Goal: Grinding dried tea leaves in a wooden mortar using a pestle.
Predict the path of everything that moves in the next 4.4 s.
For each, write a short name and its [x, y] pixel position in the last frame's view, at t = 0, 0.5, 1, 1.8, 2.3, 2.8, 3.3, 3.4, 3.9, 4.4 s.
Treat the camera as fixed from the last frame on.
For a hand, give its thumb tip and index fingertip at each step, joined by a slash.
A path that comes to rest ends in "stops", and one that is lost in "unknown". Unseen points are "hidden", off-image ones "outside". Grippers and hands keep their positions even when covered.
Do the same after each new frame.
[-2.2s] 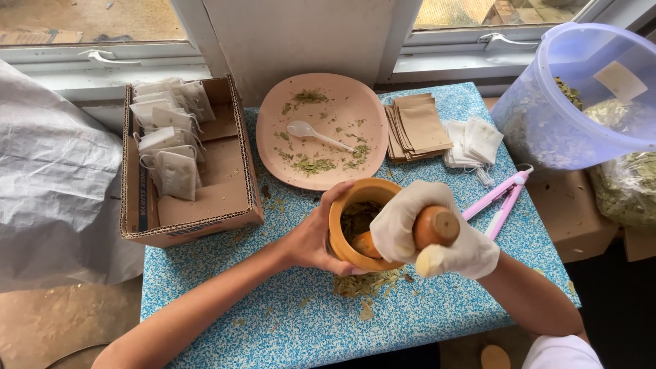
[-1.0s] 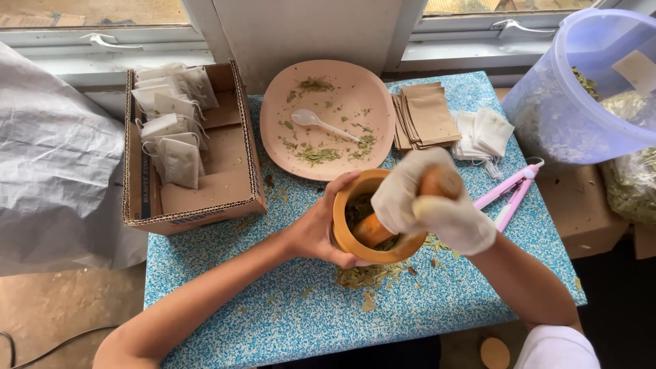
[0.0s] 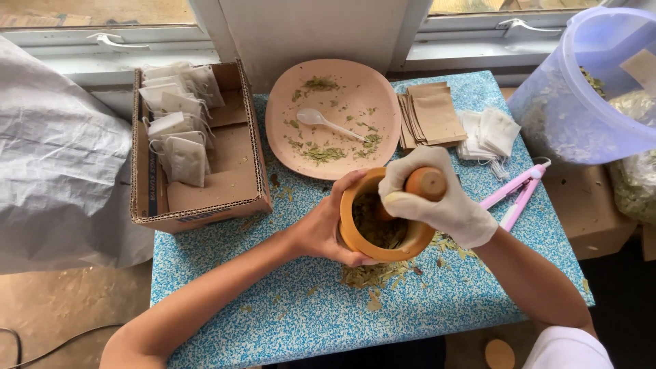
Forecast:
wooden pestle: [421, 187] [404, 207] [411, 191] [413, 192] [400, 219] [391, 237] [398, 203] [417, 188] [423, 233] [424, 190]
right hand: [380, 204]/[395, 214] [363, 228]/[389, 230] [372, 221]/[391, 219] [371, 231]/[386, 216] [346, 253]/[377, 242] [346, 270]/[377, 251] [371, 243]/[380, 228] [397, 223]/[391, 220] [375, 277]/[404, 249] [408, 239]/[397, 223]

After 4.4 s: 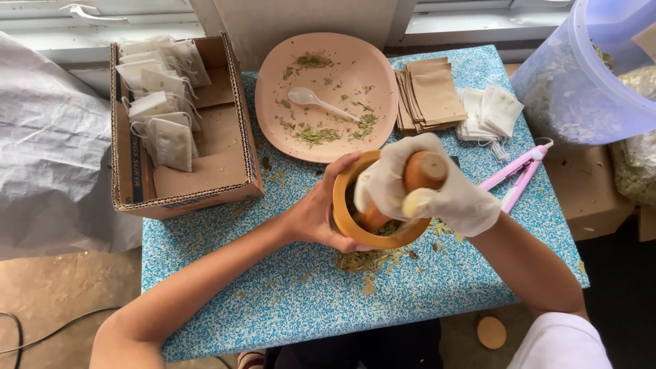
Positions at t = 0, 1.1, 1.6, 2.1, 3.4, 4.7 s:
wooden pestle: [419, 175] [402, 175] [390, 219] [398, 167] [435, 161] [385, 211]
right hand: [401, 229]/[391, 210] [355, 212]/[376, 198] [349, 260]/[377, 232] [354, 186]/[372, 185] [420, 188]/[414, 196] [338, 236]/[367, 227]

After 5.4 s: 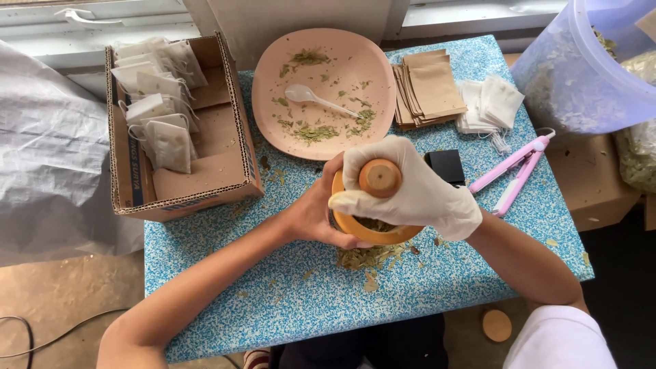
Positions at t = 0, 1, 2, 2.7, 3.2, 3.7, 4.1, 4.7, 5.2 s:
wooden pestle: [379, 179] [378, 168] [392, 160] [386, 165] [399, 148] [401, 180] [422, 166] [415, 190] [423, 199]
right hand: [332, 200]/[358, 198] [332, 179]/[356, 183] [349, 177]/[368, 183] [344, 192]/[361, 196] [358, 168]/[373, 173] [359, 214]/[380, 208] [386, 203]/[385, 183] [383, 243]/[390, 221] [382, 256]/[403, 227]

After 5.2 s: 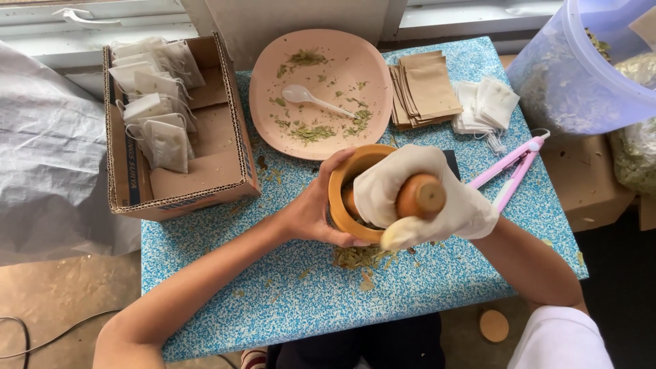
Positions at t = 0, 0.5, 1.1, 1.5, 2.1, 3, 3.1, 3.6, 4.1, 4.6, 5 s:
wooden pestle: [415, 197] [398, 227] [402, 167] [390, 192] [405, 212] [408, 162] [420, 181] [426, 166] [406, 194] [404, 209] [402, 153]
right hand: [374, 253]/[396, 224] [352, 271]/[380, 237] [376, 198]/[382, 192] [344, 227]/[370, 217] [364, 265]/[385, 230] [361, 182]/[387, 193] [371, 206]/[397, 210] [372, 184]/[391, 193] [348, 210]/[382, 220] [347, 229]/[381, 228] [357, 166]/[379, 182]

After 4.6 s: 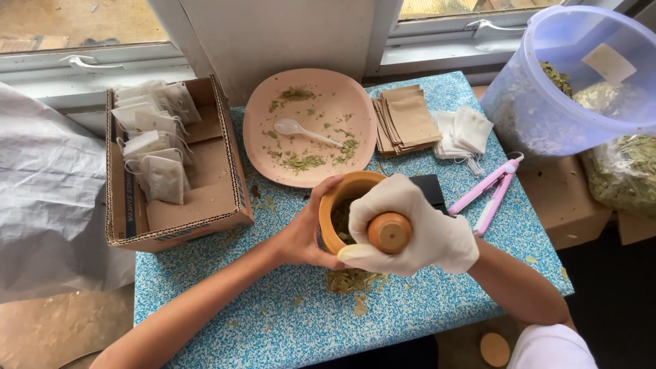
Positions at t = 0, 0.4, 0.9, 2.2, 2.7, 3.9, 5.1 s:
wooden pestle: [386, 232] [383, 180] [359, 227] [373, 194] [370, 191] [367, 209] [389, 190]
right hand: [335, 252]/[367, 250] [343, 194]/[364, 207] [315, 256]/[338, 245] [328, 215]/[347, 214] [330, 210]/[344, 209] [332, 247]/[351, 234] [343, 209]/[356, 200]

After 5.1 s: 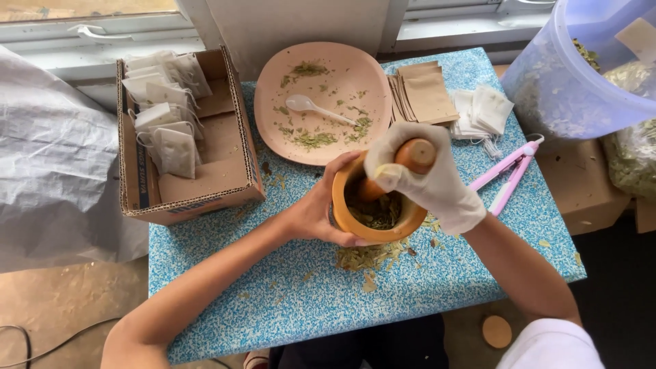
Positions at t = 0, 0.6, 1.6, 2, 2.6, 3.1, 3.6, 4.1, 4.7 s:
wooden pestle: [408, 161] [395, 182] [376, 140] [387, 163] [403, 194] [420, 219] [376, 230] [404, 170] [384, 180]
right hand: [361, 179]/[373, 172] [348, 198]/[367, 202] [337, 154]/[348, 165] [346, 169]/[362, 180] [356, 200]/[375, 208] [360, 237]/[399, 237] [328, 244]/[360, 237] [357, 185]/[375, 188] [344, 211]/[364, 206]

